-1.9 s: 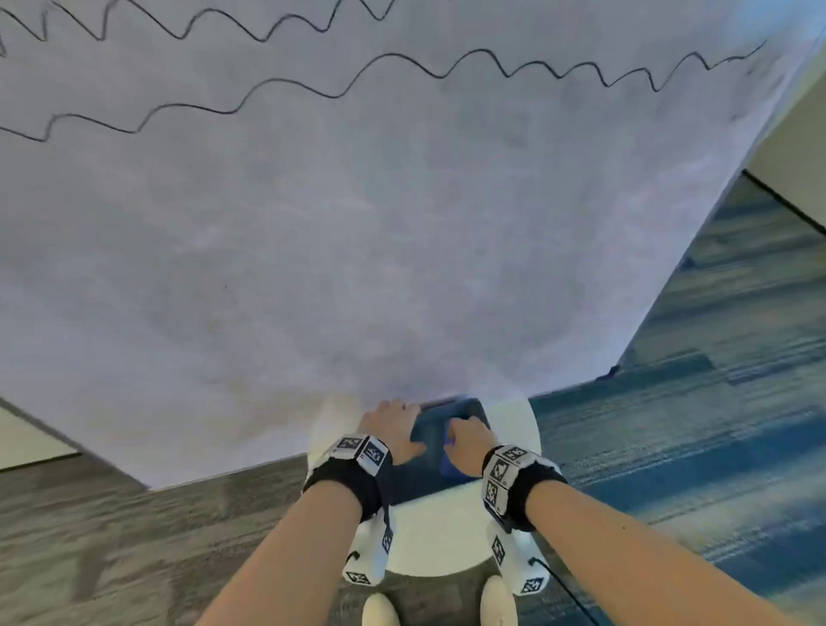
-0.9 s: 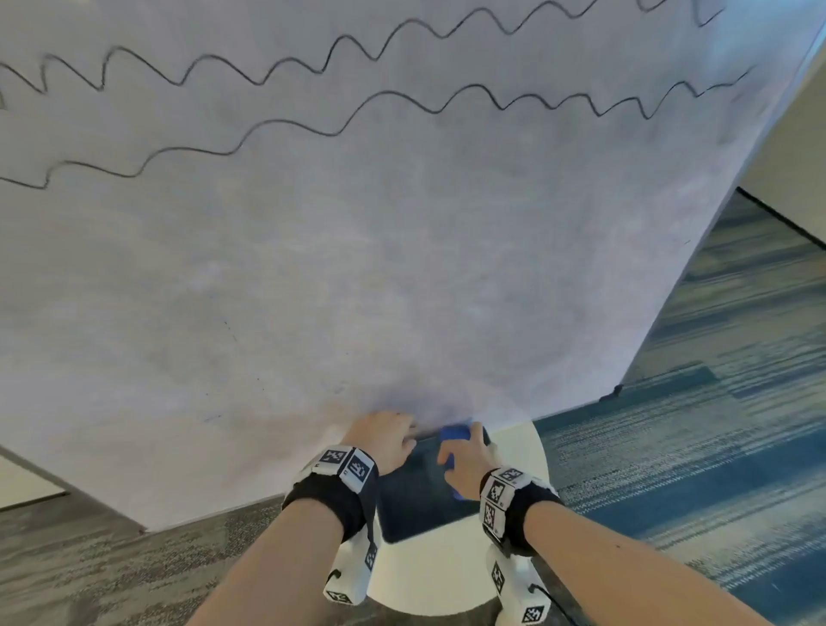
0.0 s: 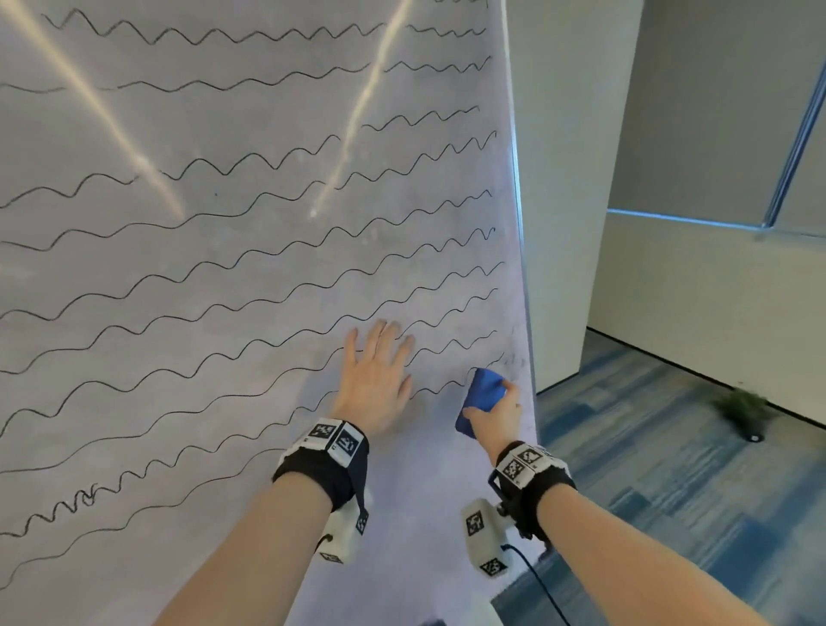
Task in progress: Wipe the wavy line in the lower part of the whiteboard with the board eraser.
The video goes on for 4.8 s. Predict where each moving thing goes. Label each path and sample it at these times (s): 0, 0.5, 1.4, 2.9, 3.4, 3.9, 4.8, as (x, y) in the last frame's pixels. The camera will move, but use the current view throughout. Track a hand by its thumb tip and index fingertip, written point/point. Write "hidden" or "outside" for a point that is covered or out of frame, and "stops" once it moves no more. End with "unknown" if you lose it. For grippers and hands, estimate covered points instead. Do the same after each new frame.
blue board eraser: (480, 400) (488, 377) (461, 395) (447, 406) (446, 413) (415, 412) (383, 424)
left hand: (403, 388)/(403, 348) (448, 336)/(443, 296) (439, 345)/(438, 304) (384, 368)/(381, 325) (371, 376)/(369, 331) (356, 380)/(353, 333) (333, 391)/(332, 339)
right hand: (470, 409)/(500, 381) (482, 386)/(510, 356) (454, 408)/(474, 375) (437, 417)/(459, 388) (435, 422)/(460, 395) (406, 424)/(430, 391) (375, 438)/(394, 401)

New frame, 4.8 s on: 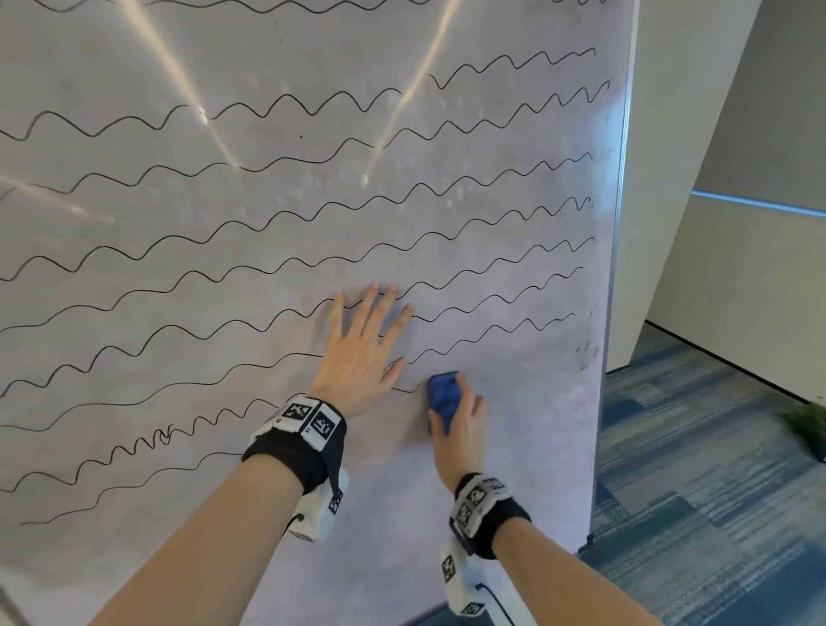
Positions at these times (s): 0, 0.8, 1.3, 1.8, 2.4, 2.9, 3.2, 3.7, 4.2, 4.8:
blue board eraser: (444, 400) (381, 411) (368, 415) (313, 435) (327, 438) (305, 442) (276, 447) (244, 462) (231, 471) (259, 459)
left hand: (399, 361)/(403, 307) (356, 367)/(357, 310) (358, 364)/(358, 310) (309, 379)/(318, 322) (274, 391)/(284, 331) (274, 386)/(280, 327) (256, 395)/(262, 335) (224, 409)/(227, 349) (207, 431)/(216, 373) (220, 479)/(237, 426)
right hand: (435, 414)/(458, 378) (374, 435)/(390, 388) (362, 443)/(374, 395) (300, 454)/(324, 408) (319, 453)/(349, 412) (302, 462)/(319, 417) (268, 473)/(283, 425) (247, 495)/(243, 444) (236, 503)/(229, 448) (259, 484)/(270, 443)

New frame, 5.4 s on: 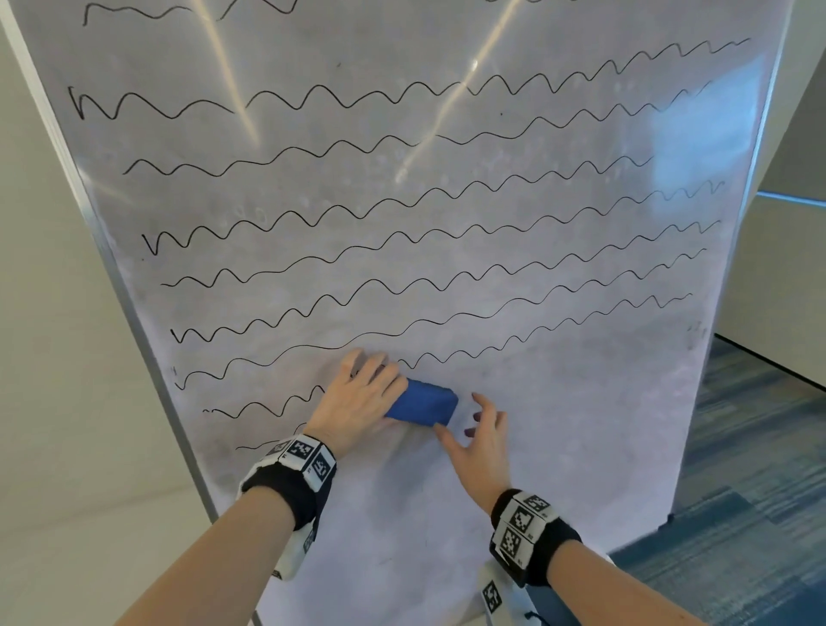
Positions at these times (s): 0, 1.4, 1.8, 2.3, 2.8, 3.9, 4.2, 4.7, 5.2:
blue board eraser: (419, 403) (347, 426) (372, 418) (354, 424) (355, 416) (299, 442) (274, 442) (264, 477) (275, 451)
left hand: (378, 405)/(386, 383) (317, 451)/(369, 425) (342, 440)/(394, 421) (308, 460)/(369, 430) (317, 450)/(367, 427) (256, 489)/(312, 449) (235, 474)/(295, 442) (224, 517)/(281, 481) (238, 493)/(289, 454)
right hand: (438, 426)/(472, 393) (434, 388)/(440, 352) (427, 403)/(447, 370) (411, 405)/(428, 377) (405, 406)/(423, 377) (375, 414)/(397, 384) (367, 415)/(388, 384) (353, 420)/(376, 388) (352, 418)/(375, 387)

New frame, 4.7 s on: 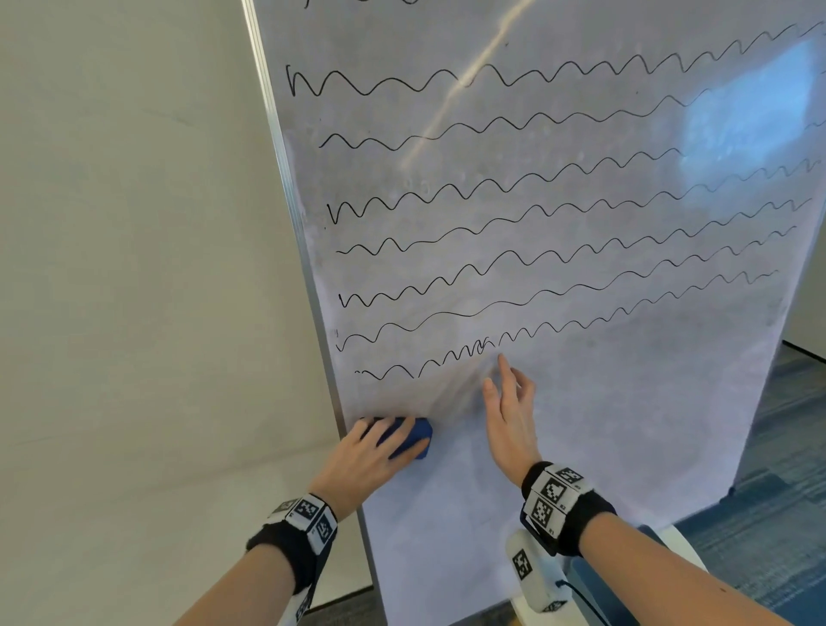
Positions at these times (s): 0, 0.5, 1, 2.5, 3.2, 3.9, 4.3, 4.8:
blue board eraser: (398, 436) (408, 413) (380, 376) (420, 386) (446, 381) (464, 353) (483, 364) (504, 343)
left hand: (363, 472)/(417, 440) (376, 451)/(424, 415) (353, 402)/(399, 368) (396, 405)/(439, 380) (424, 392)/(461, 371) (443, 369)/(478, 342) (469, 376)/(498, 353) (485, 357)/(516, 333)
right hand: (489, 382)/(502, 354) (488, 381)/(500, 354) (489, 374)/(502, 347) (517, 371)/(529, 345) (537, 361)/(548, 335) (560, 348)/(571, 324) (578, 349)/(589, 325) (601, 341)/(610, 317)

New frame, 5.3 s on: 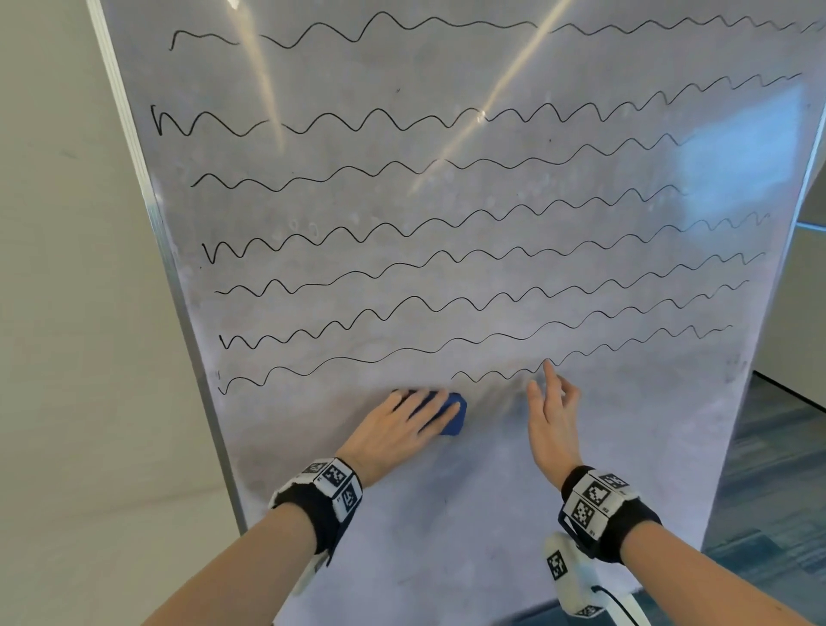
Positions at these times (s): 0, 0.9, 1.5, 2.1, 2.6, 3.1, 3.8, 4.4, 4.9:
blue board eraser: (434, 412) (465, 407) (491, 406) (498, 382) (488, 387) (544, 379) (519, 392) (534, 381) (596, 363)
left hand: (414, 423)/(448, 399) (447, 420)/(481, 395) (477, 415)/(509, 395) (465, 411)/(508, 365) (459, 414)/(472, 371) (452, 409)/(461, 371) (501, 392)/(506, 349) (527, 370)/(531, 327) (553, 369)/(554, 327)
right hand: (533, 384)/(548, 359) (569, 390)/(581, 365) (591, 395)/(599, 369) (552, 408)/(553, 390) (481, 369)/(515, 377) (526, 370)/(570, 360) (507, 417)/(527, 371) (525, 405)/(538, 362) (583, 377)/(612, 339)

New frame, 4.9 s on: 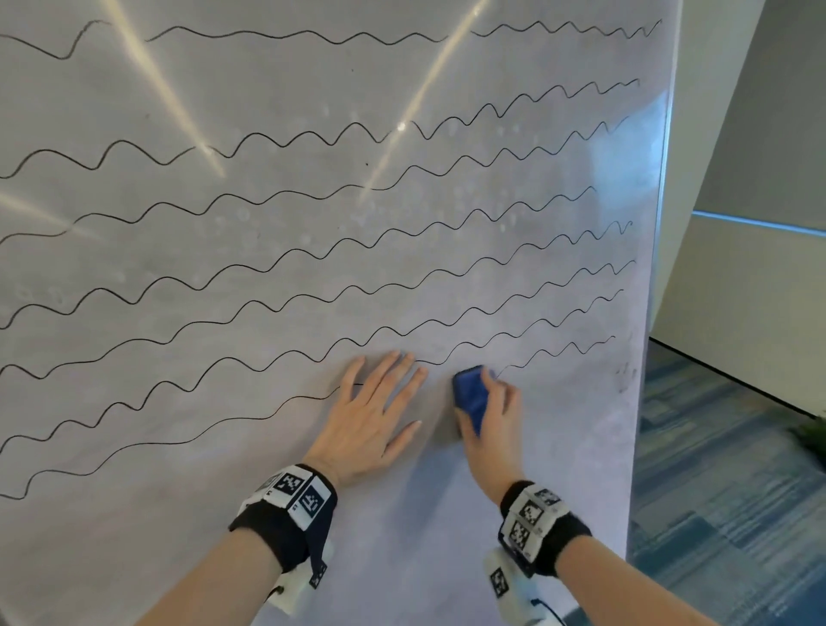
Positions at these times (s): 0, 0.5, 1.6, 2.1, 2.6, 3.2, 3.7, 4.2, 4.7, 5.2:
blue board eraser: (472, 398) (493, 393) (523, 382) (529, 381) (601, 368) (616, 358) (614, 355) (618, 313) (618, 321) (604, 322)
left hand: (415, 416)/(415, 367) (449, 406)/(449, 359) (487, 399)/(485, 353) (496, 405)/(499, 356) (533, 373)/(531, 329) (576, 347)/(575, 304) (587, 346)/(584, 303) (567, 340)/(563, 296) (569, 339)/(564, 296) (561, 340)/(558, 296)
right hand: (462, 414)/(486, 370) (481, 410)/(505, 368) (511, 394)/(536, 356) (518, 392)/(543, 355) (592, 369)/(618, 343) (604, 366)/(629, 334) (603, 358)/(628, 330) (607, 315)/(636, 288) (607, 321)/(634, 295) (594, 327)/(620, 297)

